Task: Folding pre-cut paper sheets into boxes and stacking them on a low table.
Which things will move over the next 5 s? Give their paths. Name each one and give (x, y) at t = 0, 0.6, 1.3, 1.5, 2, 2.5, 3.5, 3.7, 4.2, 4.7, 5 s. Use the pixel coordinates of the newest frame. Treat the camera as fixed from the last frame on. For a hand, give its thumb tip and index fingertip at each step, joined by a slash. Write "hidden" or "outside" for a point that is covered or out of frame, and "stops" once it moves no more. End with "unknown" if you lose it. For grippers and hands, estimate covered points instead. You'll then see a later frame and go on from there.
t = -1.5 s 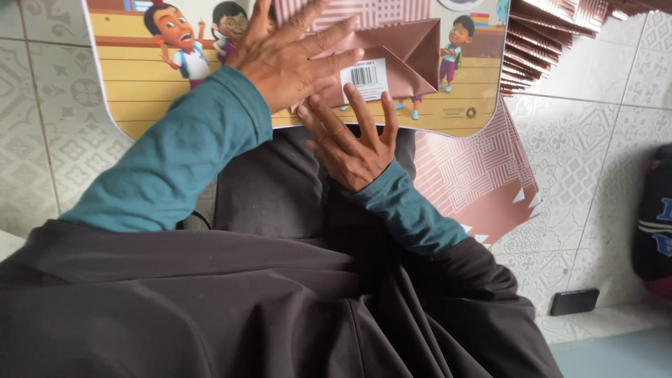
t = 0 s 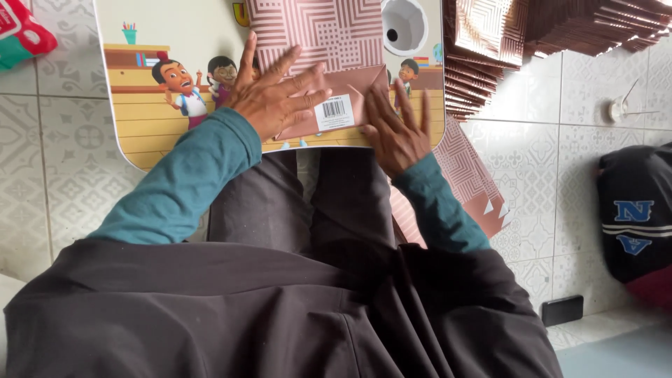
bundle of folded pink patterned paper boxes: (318, 50) (315, 58) (318, 51) (318, 46) (312, 17) (343, 37) (497, 27) (523, 12) (469, 10) (469, 5) outside
left hand: (306, 110)/(327, 91) (288, 140)/(285, 109) (291, 101)/(267, 90) (291, 97)/(270, 88) (346, 131)/(327, 79) (302, 123)/(295, 107) (435, 45)/outside (483, 8)/outside (434, 38)/(436, 11) (439, 29)/outside (447, 10)/outside
right hand: (365, 123)/(367, 91) (335, 97)/(330, 56) (336, 101)/(330, 59) (336, 99)/(331, 58) (378, 87)/(401, 46) (367, 95)/(413, 50) (542, 43)/(563, 20) (585, 12)/(588, 7) (508, 24)/(514, 15) (509, 22)/(513, 16) (519, 26)/(529, 18)

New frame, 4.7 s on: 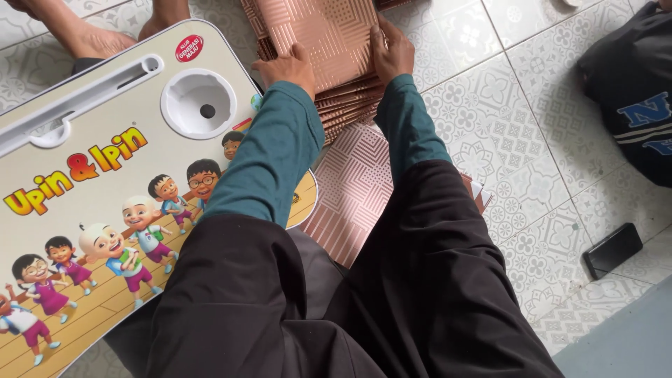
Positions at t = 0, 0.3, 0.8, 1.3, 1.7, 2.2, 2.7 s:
stack of flat pink pre-cut sheets: (359, 189) (359, 189) (379, 206) (372, 213) (392, 213) (397, 220) (398, 223)
left hand: (302, 78)/(291, 44) (291, 66)/(289, 17) (338, 218)/(318, 181) (316, 215)/(283, 194) (338, 231)/(322, 208) (345, 236)/(328, 222) (344, 238)/(327, 218)
right hand: (373, 28)/(378, 16) (383, 32)/(392, 15) (421, 227)/(445, 218) (405, 253)/(447, 245) (427, 245)/(455, 238) (438, 250)/(461, 246) (458, 256)/(460, 261)

